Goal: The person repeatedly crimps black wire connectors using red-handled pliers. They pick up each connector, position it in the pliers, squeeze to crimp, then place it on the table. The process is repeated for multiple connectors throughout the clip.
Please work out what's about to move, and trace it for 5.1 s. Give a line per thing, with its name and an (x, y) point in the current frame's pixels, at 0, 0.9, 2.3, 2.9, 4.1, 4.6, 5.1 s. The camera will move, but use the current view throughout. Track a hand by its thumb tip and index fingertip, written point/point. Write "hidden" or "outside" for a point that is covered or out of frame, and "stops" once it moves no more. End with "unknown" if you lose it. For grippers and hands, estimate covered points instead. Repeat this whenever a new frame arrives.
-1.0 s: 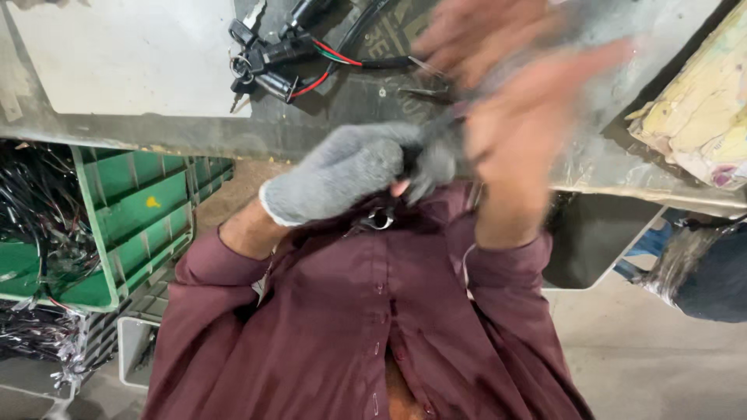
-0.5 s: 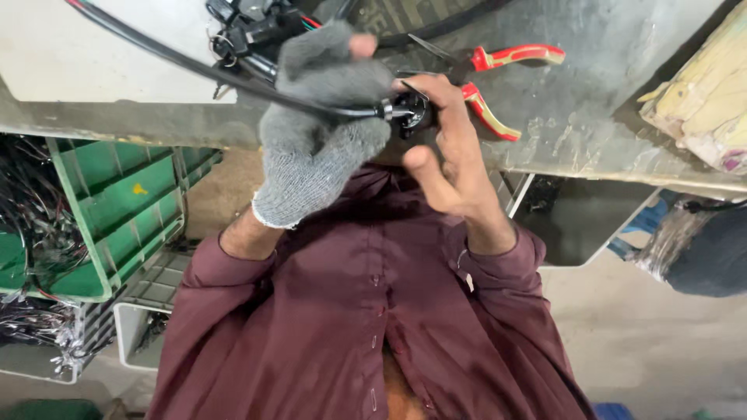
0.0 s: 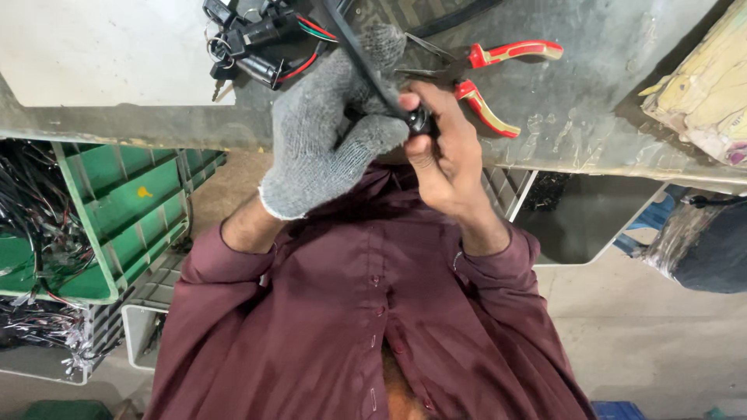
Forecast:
red-handled pliers: (469, 72) (469, 72) (440, 113) (423, 134) (417, 133) (474, 76) (526, 67)
black ignition switch with cable: (409, 117) (399, 148) (394, 153) (378, 139) (383, 154) hidden hidden
black ignition switch with cable: (275, 8) (275, 8) (275, 8) (275, 8) (275, 8) (275, 8) (357, 82)
left hand: (398, 127)/(390, 79) (405, 177)/(427, 139) (388, 173)/(400, 110) (394, 165)/(378, 80) (380, 176)/(377, 116) unknown
right hand: (413, 133)/(411, 90) (413, 171)/(394, 127) (421, 122)/(439, 109) (404, 125)/(417, 100) (392, 135)/(415, 112) (430, 100)/(495, 48) (467, 100)/(526, 41)

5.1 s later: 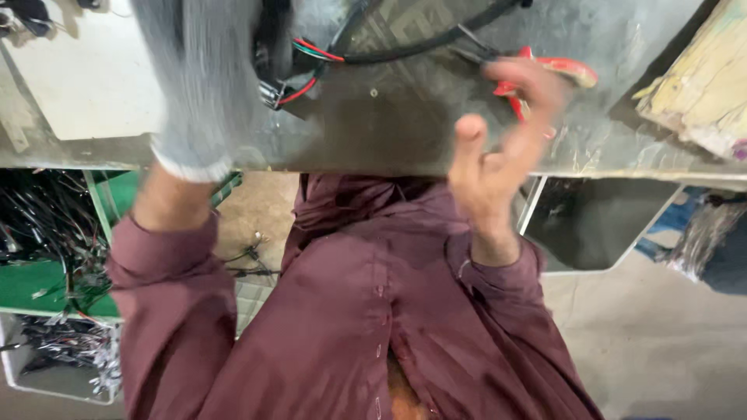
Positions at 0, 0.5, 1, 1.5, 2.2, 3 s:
black ignition switch with cable: (349, 94) (407, 142) (398, 137) (432, 174) (364, 75) (393, 138)
right hand: (452, 105)/(509, 45) (421, 215)/(404, 188) (386, 159)/(401, 156) (485, 206)/(421, 137) (426, 104)/(451, 27) (402, 141)/(402, 107)

